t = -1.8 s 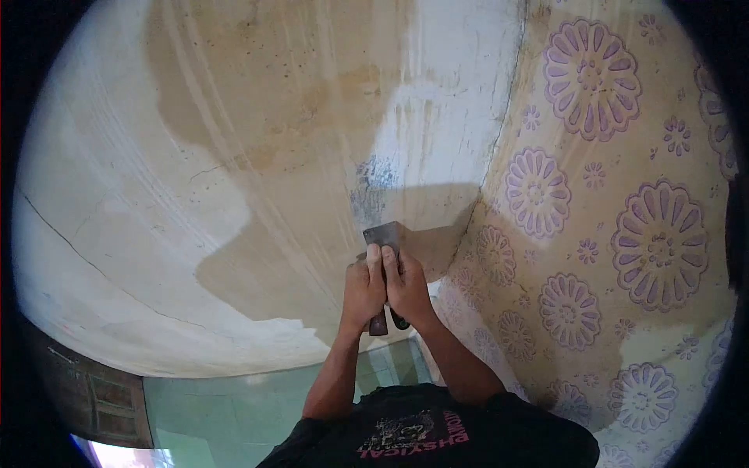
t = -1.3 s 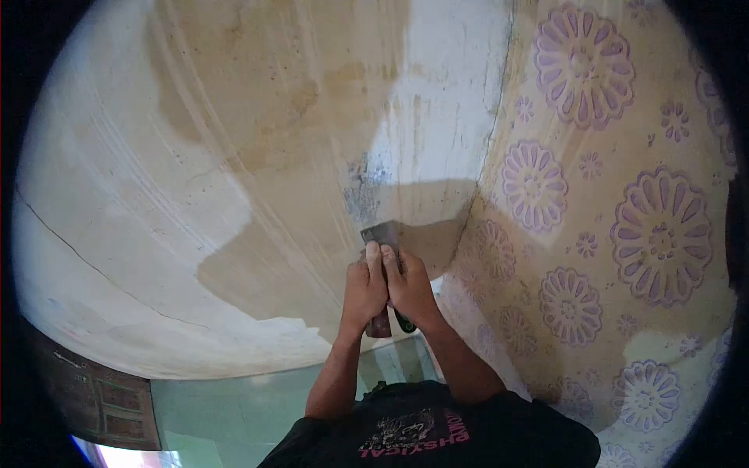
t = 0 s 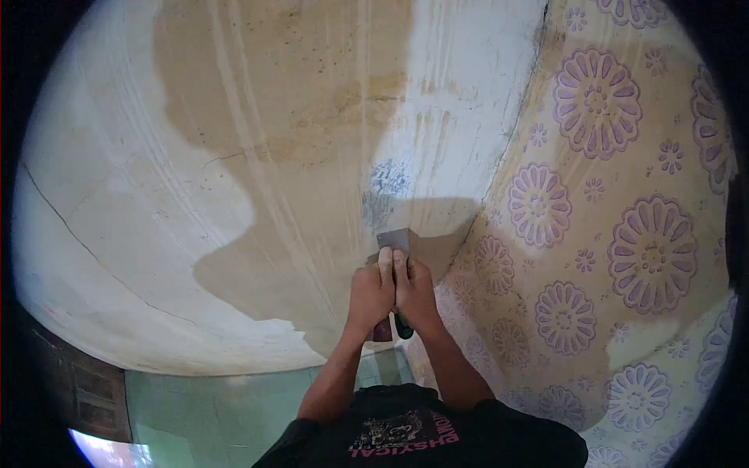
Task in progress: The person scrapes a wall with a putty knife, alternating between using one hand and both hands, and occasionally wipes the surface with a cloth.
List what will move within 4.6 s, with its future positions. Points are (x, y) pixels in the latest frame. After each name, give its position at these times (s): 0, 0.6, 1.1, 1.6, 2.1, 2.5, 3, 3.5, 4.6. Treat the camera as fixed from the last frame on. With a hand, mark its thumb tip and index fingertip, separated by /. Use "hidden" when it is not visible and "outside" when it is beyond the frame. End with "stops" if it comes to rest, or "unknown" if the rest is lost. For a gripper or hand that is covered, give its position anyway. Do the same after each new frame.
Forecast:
putty knife with green-black handle: (398, 276) (413, 305) (425, 359) (423, 373) (438, 374) (438, 370) (438, 376) (435, 363) (380, 279)
folded brown and pale blue sandpaper: (382, 329) (391, 353) (365, 348) (317, 225) (381, 183) (396, 214) (398, 240) (391, 332) (374, 324)
left hand: (389, 258)/(390, 269) (404, 335)/(400, 340) (359, 332)/(353, 321) (334, 255)/(322, 246) (358, 227)/(383, 205) (367, 245)/(400, 229) (376, 269)/(403, 258) (387, 327)/(393, 321) (366, 272)/(381, 289)
right hand: (395, 259)/(395, 272) (410, 296)/(401, 299) (425, 349)/(420, 347) (421, 366)/(414, 366) (434, 367)/(428, 367) (439, 359)/(431, 358) (437, 370)/(431, 369) (434, 354)/(425, 354) (378, 261)/(377, 272)

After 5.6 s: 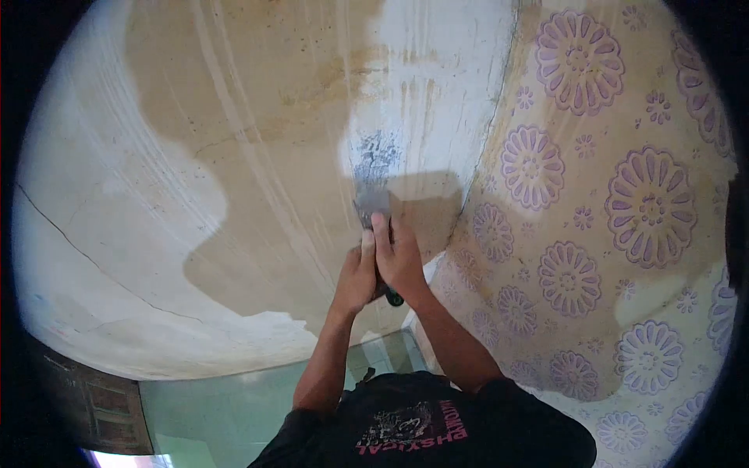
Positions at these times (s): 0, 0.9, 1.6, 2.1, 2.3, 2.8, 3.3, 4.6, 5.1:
putty knife with green-black handle: (380, 240) (381, 245) (379, 239) (381, 221) (380, 238) (379, 223) (374, 218) (378, 245) (379, 252)
folded brown and pale blue sandpaper: (378, 290) (377, 295) (374, 290) (374, 276) (377, 290) (373, 276) (366, 273) (375, 294) hidden
left hand: (365, 232)/(386, 258) (363, 233)/(388, 259) (362, 227)/(383, 256) (362, 213)/(383, 251) (365, 226)/(384, 259) (361, 209)/(387, 233) (353, 206)/(381, 230) (362, 233)/(388, 262) (366, 242)/(382, 274)
right hand: (378, 215)/(379, 229) (377, 222)/(378, 233) (378, 211)/(376, 226) (375, 196)/(377, 215) (379, 209)/(379, 223) (373, 193)/(377, 207) (368, 191)/(371, 206) (372, 219)/(376, 232) (372, 227)/(374, 244)

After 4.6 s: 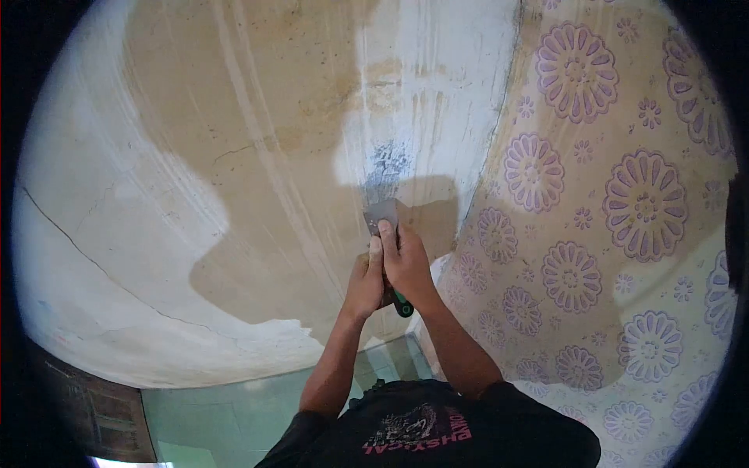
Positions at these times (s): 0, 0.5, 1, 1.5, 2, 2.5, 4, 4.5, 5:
putty knife with green-black handle: (389, 249) (389, 257) (385, 267) (383, 243) (383, 242) (386, 258) (383, 236) (378, 224) (381, 232)
left hand: (373, 238)/(397, 266) (377, 247)/(392, 278) (373, 258)/(388, 279) (369, 233)/(383, 248) (373, 232)/(388, 242) (372, 245)/(387, 273) (381, 234)/(382, 234) (365, 215)/(382, 234) (369, 227)/(381, 246)
right hand: (383, 225)/(385, 238) (383, 232)/(384, 249) (379, 246)/(380, 256) (376, 220)/(377, 230) (378, 221)/(380, 230) (379, 234)/(382, 245) (379, 209)/(381, 227) (373, 202)/(374, 209) (374, 204)/(376, 213)

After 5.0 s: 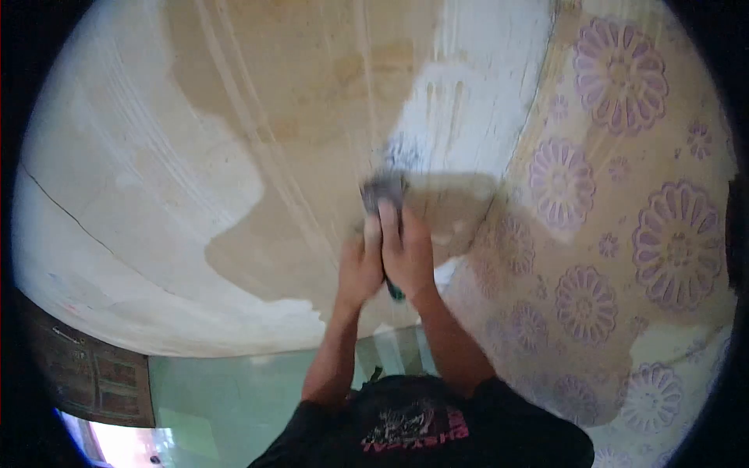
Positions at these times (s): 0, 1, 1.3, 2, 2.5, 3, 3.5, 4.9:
putty knife with green-black handle: (389, 230) (391, 258) (390, 266) (389, 254) (389, 255) (389, 256) (391, 262) (420, 354)
left hand: (375, 225)/(388, 244) (378, 245)/(390, 267) (381, 253)/(388, 275) (382, 245)/(383, 256) (382, 242)/(387, 259) (379, 245)/(385, 264) (383, 252)/(387, 267) (351, 336)/(350, 328)
right hand: (381, 202)/(385, 210) (386, 233)/(388, 247) (386, 243)/(388, 254) (386, 232)/(388, 239) (383, 232)/(384, 234) (383, 234)/(385, 239) (385, 239)/(388, 248) (412, 338)/(411, 339)

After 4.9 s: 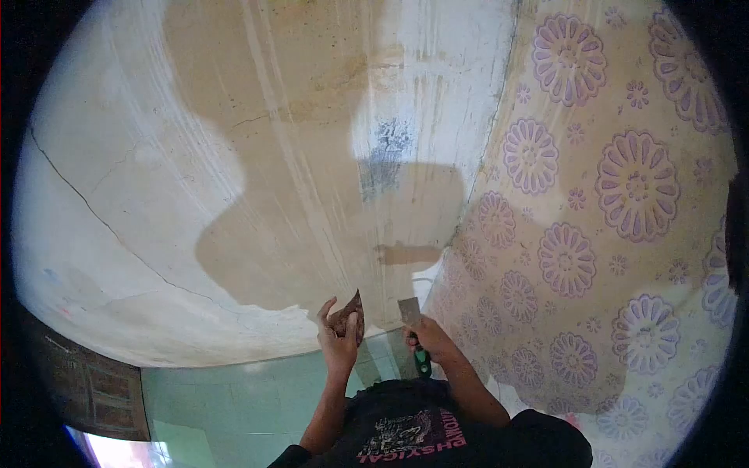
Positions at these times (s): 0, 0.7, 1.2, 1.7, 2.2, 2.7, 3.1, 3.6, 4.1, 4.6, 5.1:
putty knife with green-black handle: (417, 335) (408, 359) (386, 353) (416, 269) (384, 220) (388, 206) (386, 208) (385, 203) (385, 210) (384, 207) (384, 195)
folded brown and pale blue sandpaper: (348, 317) (343, 332) (364, 358) (326, 290) (360, 269) (372, 254) (370, 254) (367, 253) (369, 260) (368, 257) (367, 248)
left hand: (350, 314)/(349, 307) (348, 336)/(340, 320) (371, 342)/(374, 342) (331, 262)/(334, 255) (368, 205)/(384, 238) (371, 184)/(389, 216) (370, 184)/(387, 216) (369, 177)/(384, 215) (366, 185)/(384, 219) (369, 178)/(384, 216) (367, 169)/(384, 207)
right hand: (408, 319)/(406, 321) (398, 355)/(394, 350) (380, 349)/(381, 356) (406, 277)/(418, 233) (382, 220)/(385, 180) (386, 204)/(380, 172) (381, 210)/(377, 176) (382, 197)/(381, 166) (380, 204)/(378, 171) (379, 206)/(378, 171) (381, 194)/(378, 158)

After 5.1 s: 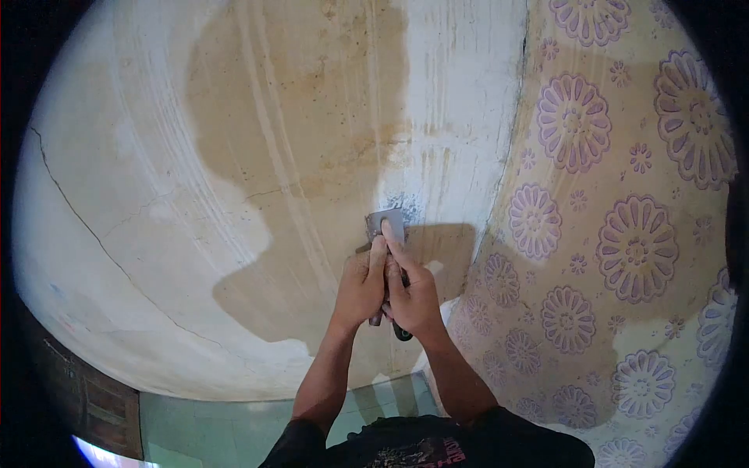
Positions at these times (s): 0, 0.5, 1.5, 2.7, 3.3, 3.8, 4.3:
left hand: (376, 242)/(392, 277) (378, 249)/(396, 277) (385, 248)/(400, 283) (391, 247)/(402, 282) (385, 245)/(400, 279) (383, 243)/(400, 278) (378, 238)/(395, 270)
right hand: (390, 266)/(387, 231) (390, 270)/(389, 235) (394, 272)/(394, 238) (406, 267)/(406, 234) (398, 265)/(394, 232) (393, 263)/(391, 227) (395, 258)/(394, 226)

